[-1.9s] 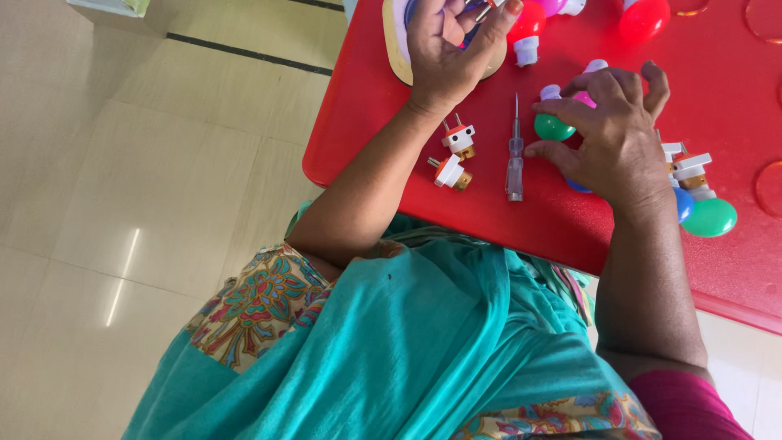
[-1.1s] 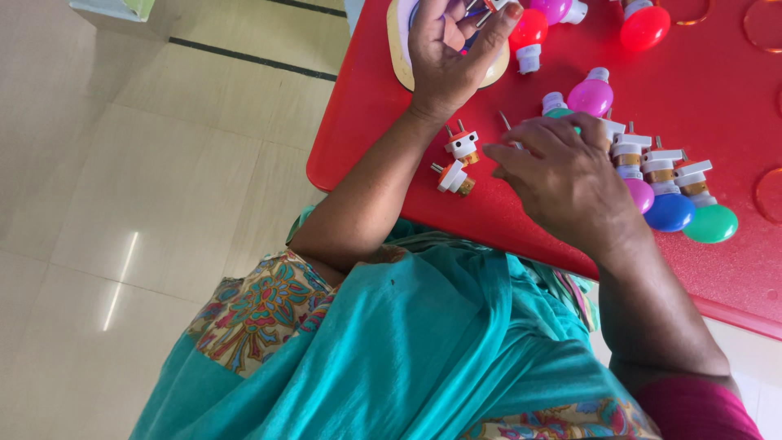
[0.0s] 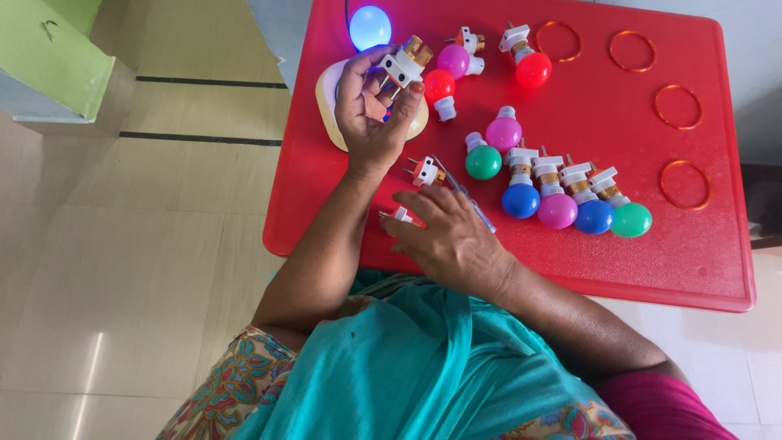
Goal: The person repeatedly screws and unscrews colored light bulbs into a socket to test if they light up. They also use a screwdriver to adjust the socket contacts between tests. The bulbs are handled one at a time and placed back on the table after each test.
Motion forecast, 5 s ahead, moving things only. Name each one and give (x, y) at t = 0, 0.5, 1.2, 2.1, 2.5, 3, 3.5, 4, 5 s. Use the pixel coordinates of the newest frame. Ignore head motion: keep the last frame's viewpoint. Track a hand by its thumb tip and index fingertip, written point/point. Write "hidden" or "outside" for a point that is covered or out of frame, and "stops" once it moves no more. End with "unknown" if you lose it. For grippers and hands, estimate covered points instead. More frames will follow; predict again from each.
white plug-in bulb socket with brass collar: (406, 64) (409, 67) (450, 99) (468, 106) (466, 109) (465, 110) (467, 113) (467, 110) (475, 96)
pink light bulb: (503, 131) (503, 131) (509, 120) (527, 109) (517, 109) (518, 108) (517, 108) (518, 108) (527, 104)
white and orange plug-in bulb socket: (400, 220) (408, 205) stops
left hand: (417, 88)/(389, 53) (420, 91)/(392, 56) (452, 118)/(446, 78) (464, 130)/(461, 81) (465, 133)/(461, 82) (461, 135)/(459, 84) (461, 134)/(461, 88) (456, 128)/(460, 85) (464, 151)/(450, 68)
right hand: (401, 247)/(387, 221) (462, 172)/(452, 151) (503, 114)/(518, 99) (555, 104)/(544, 81) (526, 127)/(533, 82) (527, 131)/(537, 79) (522, 132)/(531, 80) (526, 128)/(535, 76) (535, 129)/(548, 81)

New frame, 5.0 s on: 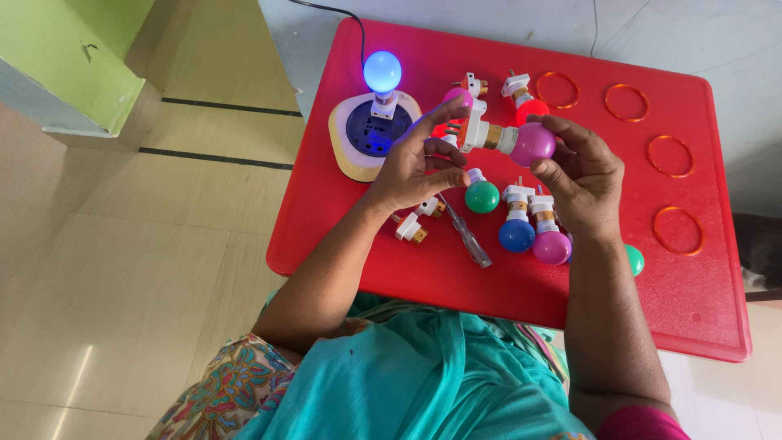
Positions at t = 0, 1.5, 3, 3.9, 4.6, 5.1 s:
white plug-in bulb socket with brass collar: (480, 132) (469, 149) (467, 146) (469, 147) (462, 140) (472, 145)
pink light bulb: (528, 143) (517, 148) (516, 147) (514, 147) (511, 139) (521, 141)
left hand: (467, 181)/(459, 105) (466, 171)/(467, 126) (464, 170)/(465, 122) (463, 167)/(465, 124) (457, 159)/(459, 117) (462, 168)/(466, 123)
right hand: (534, 166)/(548, 123) (516, 168)/(535, 127) (520, 168)/(537, 124) (515, 167)/(531, 125) (544, 155)/(549, 116) (526, 163)/(541, 120)

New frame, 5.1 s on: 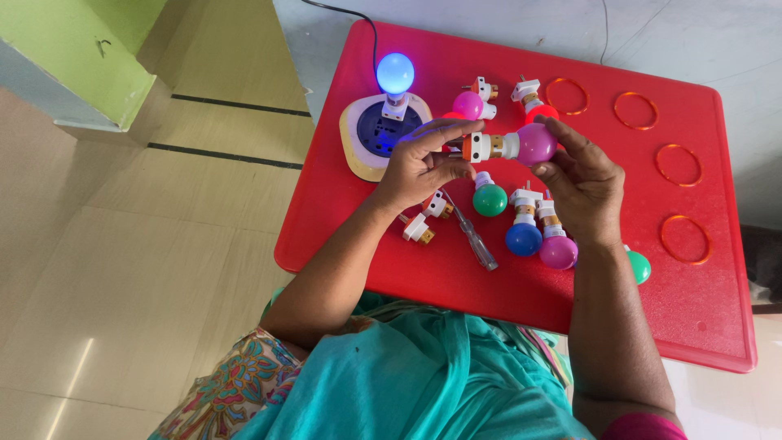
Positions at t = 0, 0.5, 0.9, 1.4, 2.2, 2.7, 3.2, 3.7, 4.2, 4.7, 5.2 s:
white plug-in bulb socket with brass collar: (483, 147) (480, 147) (481, 149) (448, 114) (431, 107) (433, 110) (424, 109) (441, 117) (471, 138) (474, 147) (476, 150)
pink light bulb: (532, 144) (527, 146) (530, 147) (558, 133) (511, 158) (502, 165) (506, 171) stops
red light bulb: (453, 117) (453, 117) (453, 117) (453, 117) (453, 117) (453, 117) (450, 135) (490, 105) (546, 142) (538, 150) (532, 149)
left hand: (472, 169)/(478, 125) (475, 166)/(477, 123) (475, 170)/(478, 125) (449, 138)/(439, 93) (437, 131)/(421, 94) (439, 130)/(423, 94) (423, 126)/(414, 92) (444, 137)/(435, 97) (468, 157)/(468, 113) (472, 168)/(473, 120) (471, 176)/(473, 125)
right hand: (535, 166)/(551, 124) (530, 168)/(546, 129) (532, 168)/(548, 137) (556, 153)/(585, 113) (504, 164)/(501, 141) (506, 175)/(496, 147) (447, 130)/(454, 104) (506, 101)/(512, 77) (562, 150)/(572, 124) (548, 160)/(556, 136) (537, 172)/(547, 130)

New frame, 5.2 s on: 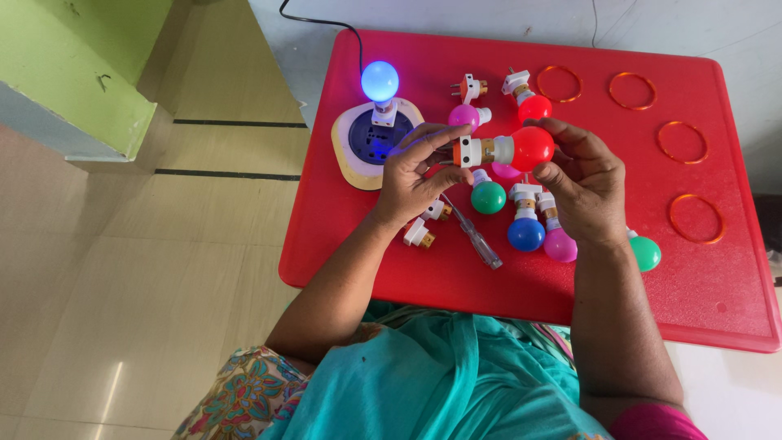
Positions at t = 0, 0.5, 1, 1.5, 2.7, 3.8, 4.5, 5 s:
white plug-in bulb socket with brass collar: (473, 152) (475, 153) (474, 151) (474, 149) (475, 148) (476, 149) (453, 121) (458, 126)
red light bulb: (527, 148) (526, 149) (525, 150) (527, 152) (529, 150) (534, 155) (563, 150) (544, 151)
left hand: (470, 178)/(467, 126) (472, 179)/(469, 130) (472, 176)/(469, 129) (469, 169)/(468, 125) (471, 169)/(469, 124) (472, 169)/(472, 126) (457, 143)/(442, 106) (463, 147)/(450, 109)
right hand: (538, 168)/(545, 124) (535, 167)/(545, 123) (531, 165)/(541, 126) (537, 165)/(544, 128) (540, 164)/(548, 119) (539, 163)/(548, 124) (550, 158)/(581, 143) (531, 162)/(565, 139)

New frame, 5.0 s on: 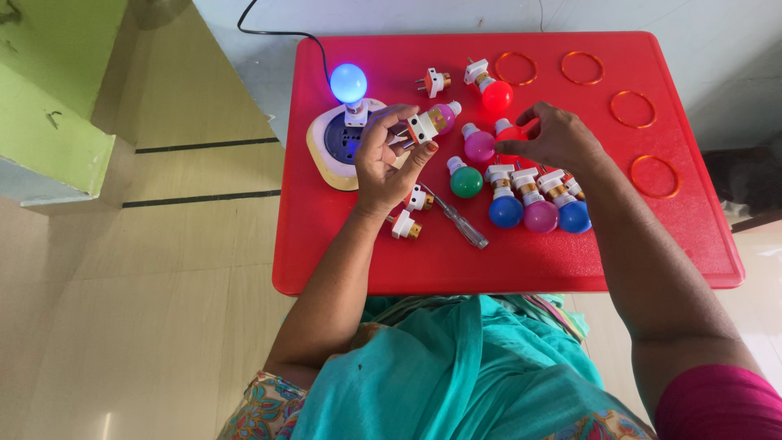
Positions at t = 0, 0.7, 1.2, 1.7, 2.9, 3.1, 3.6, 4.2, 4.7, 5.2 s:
white plug-in bulb socket with brass collar: (425, 126) (410, 122) (411, 121) (432, 128) (449, 142) stops
pink light bulb: (445, 116) (445, 116) (432, 132) (520, 94) (515, 122) (515, 122) (508, 126) (510, 120) stops
left hand: (433, 145)/(415, 110) (409, 139)/(396, 107) (420, 139)/(398, 107) (437, 148)/(423, 107) (449, 161)/(444, 120) (448, 162)/(443, 121) (449, 162)/(444, 120) (445, 157)/(440, 115) (447, 157)/(442, 118) (452, 167)/(439, 114)
right hand: (498, 152)/(527, 126) (505, 85)/(515, 65) (436, 147)/(436, 116) (559, 87)/(545, 62) (504, 152)/(509, 111) (505, 154)/(510, 112) (504, 152)/(505, 111) (513, 148)/(518, 105) (509, 152)/(513, 108) (508, 148)/(509, 108)

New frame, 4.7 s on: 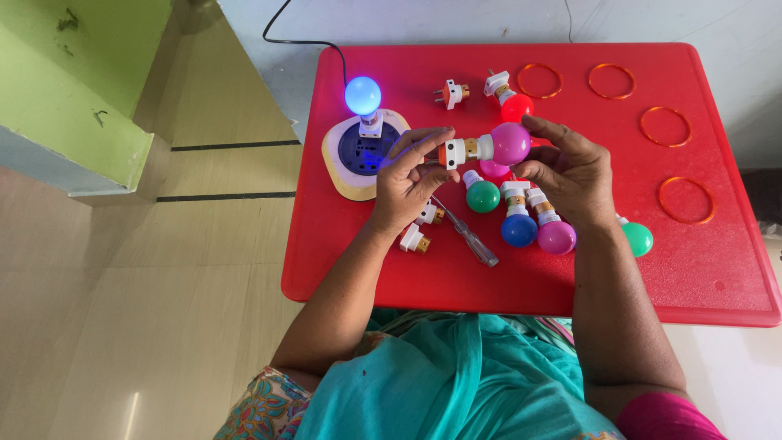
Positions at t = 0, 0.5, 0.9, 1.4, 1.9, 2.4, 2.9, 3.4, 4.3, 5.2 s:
right hand: (520, 167)/(527, 121) (518, 163)/(522, 122) (514, 165)/(519, 121) (510, 170)/(518, 120) (527, 167)/(549, 101) (526, 161)/(543, 101) (522, 168)/(535, 106) (514, 165)/(520, 120) (520, 161)/(523, 115) (505, 170)/(515, 124)

